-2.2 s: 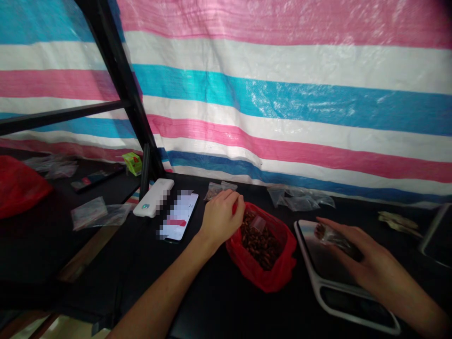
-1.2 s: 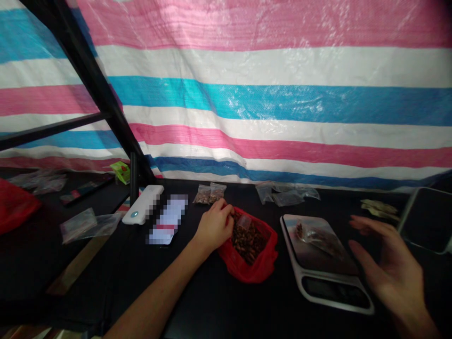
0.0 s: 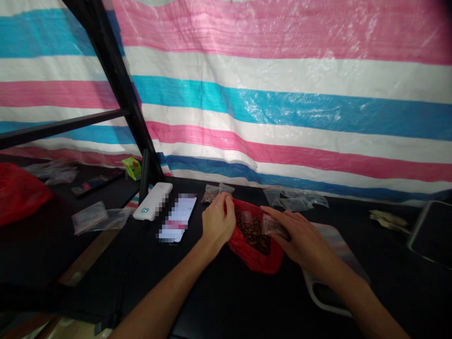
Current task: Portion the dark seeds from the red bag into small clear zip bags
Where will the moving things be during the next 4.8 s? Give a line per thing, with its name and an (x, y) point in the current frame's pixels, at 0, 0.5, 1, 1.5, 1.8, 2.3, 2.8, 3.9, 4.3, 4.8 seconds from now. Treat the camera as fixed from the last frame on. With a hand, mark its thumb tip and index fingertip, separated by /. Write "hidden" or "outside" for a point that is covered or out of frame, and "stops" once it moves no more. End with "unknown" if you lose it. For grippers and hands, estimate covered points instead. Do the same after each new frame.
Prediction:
small clear zip bag of seeds: (275, 228) (320, 242) (326, 250) (326, 250) (323, 245) (280, 234) (277, 234) (328, 244) (327, 241) (325, 239)
left hand: (229, 198)/(234, 203) (231, 201)/(238, 203) (248, 217)/(251, 221) (255, 229)/(259, 230) (254, 227)/(258, 229) (244, 214)/(248, 218) (242, 212)/(246, 218) (271, 256)/(282, 248) (284, 262)/(291, 244) (258, 226)/(265, 229)
right hand: (272, 231)/(261, 208) (316, 250)/(314, 222) (364, 237)/(363, 225) (350, 236)/(344, 229) (323, 250)/(320, 228) (282, 237)/(269, 219) (274, 238)/(263, 219) (348, 230)/(349, 212) (333, 246)/(327, 224) (318, 241)/(310, 225)

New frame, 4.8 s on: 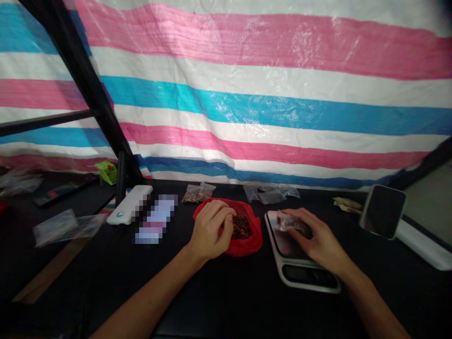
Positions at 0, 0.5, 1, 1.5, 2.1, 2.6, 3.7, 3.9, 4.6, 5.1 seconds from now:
small clear zip bag of seeds: (293, 224) (252, 219) (294, 227) (297, 233) (297, 233) (287, 221) (298, 234) (298, 235) (296, 231) (289, 214)
left hand: (230, 217)/(237, 218) (215, 201)/(221, 208) (218, 203)/(222, 213) (228, 214)/(229, 222) (227, 214)/(228, 223) (223, 211)/(225, 220) (223, 211)/(225, 219) (225, 213)/(227, 221) (226, 213)/(227, 221) (233, 217)/(236, 219)
right hand: (286, 227)/(280, 212) (254, 223)/(238, 208) (298, 230)/(287, 208) (319, 215)/(316, 201) (304, 225)/(298, 206) (282, 224)/(273, 210) (307, 231)/(298, 210) (318, 228)/(313, 211) (302, 233)/(297, 217) (283, 217)/(285, 197)

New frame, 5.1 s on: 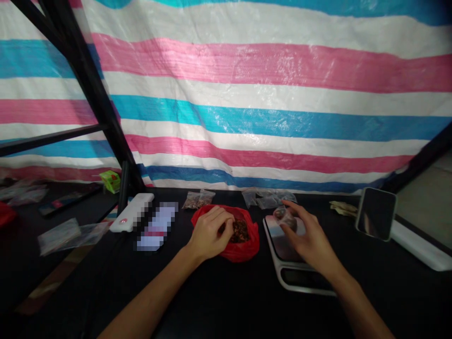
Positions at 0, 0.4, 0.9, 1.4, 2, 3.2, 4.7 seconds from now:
small clear zip bag of seeds: (285, 218) (235, 210) (230, 214) (227, 219) (229, 224) stops
left hand: (231, 222)/(235, 224) (234, 221)/(234, 205) (221, 216)/(228, 205) (222, 208)/(223, 209) (221, 210)/(224, 214) (227, 211)/(230, 214) (225, 208)/(227, 212)
right hand: (279, 221)/(281, 202) (227, 204)/(232, 186) (238, 204)/(238, 196) (233, 207)/(237, 192) (233, 207)/(238, 195) (233, 209)/(235, 200) (236, 212)/(242, 199)

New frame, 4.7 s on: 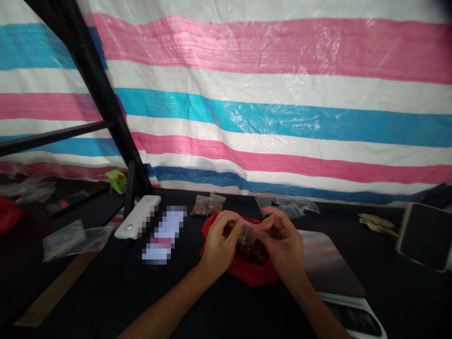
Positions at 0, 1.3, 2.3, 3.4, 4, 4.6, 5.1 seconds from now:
small clear zip bag of seeds: (247, 241) (204, 209) hidden (204, 216) stops
small clear zip bag: (264, 204) (264, 204) (256, 197) (242, 244) (239, 255) (239, 236) (239, 238)
small clear scoop cup: hidden (245, 231) (245, 231) (257, 238) (265, 242) (267, 246) (259, 239)
red plastic bag of dark seeds: (244, 253) (244, 253) (244, 253) (244, 253) (244, 253) (257, 250) (253, 242)
left hand: (242, 220)/(244, 224) (215, 208)/(219, 208) (228, 207)/(229, 200) (254, 256)/(253, 249) (257, 256)/(252, 265) (252, 233)/(243, 248) (252, 246)/(239, 241)
right hand: (255, 225)/(262, 210) (274, 236)/(256, 223) (274, 222)/(259, 210) (266, 238)/(248, 232) (280, 241)/(258, 234) (282, 250)/(261, 243) (268, 245)/(254, 236)

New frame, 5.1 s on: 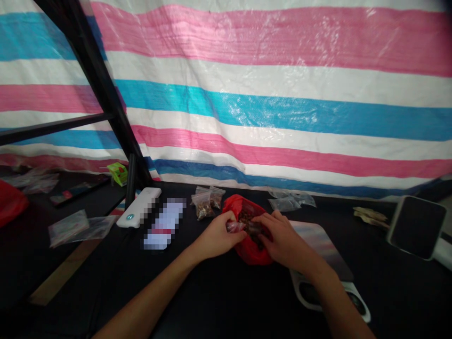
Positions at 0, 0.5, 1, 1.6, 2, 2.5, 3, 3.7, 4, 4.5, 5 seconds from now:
small clear zip bag: (235, 227) (229, 218) (228, 217) (226, 215) (232, 218) (241, 215) (226, 207) (234, 218) (232, 221) (233, 222) (236, 222)
small clear scoop cup: (255, 229) (252, 225) (260, 226) (261, 217) (255, 222) (255, 221) (254, 220) (244, 219) (242, 220) stops
left hand: (248, 234)/(236, 230) (245, 224)/(234, 224) (233, 212)/(232, 204) (245, 226)/(233, 201) (244, 227)/(236, 199) (245, 228)/(244, 199) (229, 211)/(229, 197) (235, 222)/(238, 215) (237, 223)/(238, 214) (240, 223)/(240, 211) (245, 226)/(244, 214)
right hand: (264, 234)/(251, 226) (257, 231)/(248, 220) (259, 229)/(252, 217) (256, 220)/(252, 208) (249, 228)/(246, 216) (255, 218)/(255, 222) (247, 226)/(249, 215) (244, 228)/(240, 215) (242, 229)/(241, 219) (247, 228)/(236, 214) (246, 224)/(238, 214)

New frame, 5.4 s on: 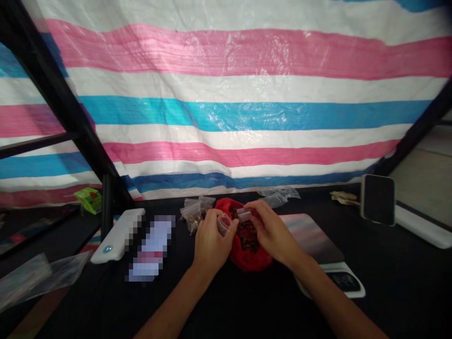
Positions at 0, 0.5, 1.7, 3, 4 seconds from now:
small clear zip bag: (224, 224) (220, 221) (227, 228) (207, 217) (214, 221)
small clear scoop cup: (244, 215) (248, 227) (234, 227) (256, 208) (246, 227)
red plastic bag of dark seeds: (247, 236) (247, 236) (247, 236) (243, 222) (244, 231)
left hand: (233, 220)/(226, 220) (231, 229)/(226, 224) (233, 231)/(233, 225) (224, 222)/(216, 219) (223, 223)/(219, 221)
right hand: (254, 216)/(243, 211) (253, 232)/(244, 225) (239, 233)/(229, 220) (257, 214)/(254, 205) (248, 233)/(240, 225)

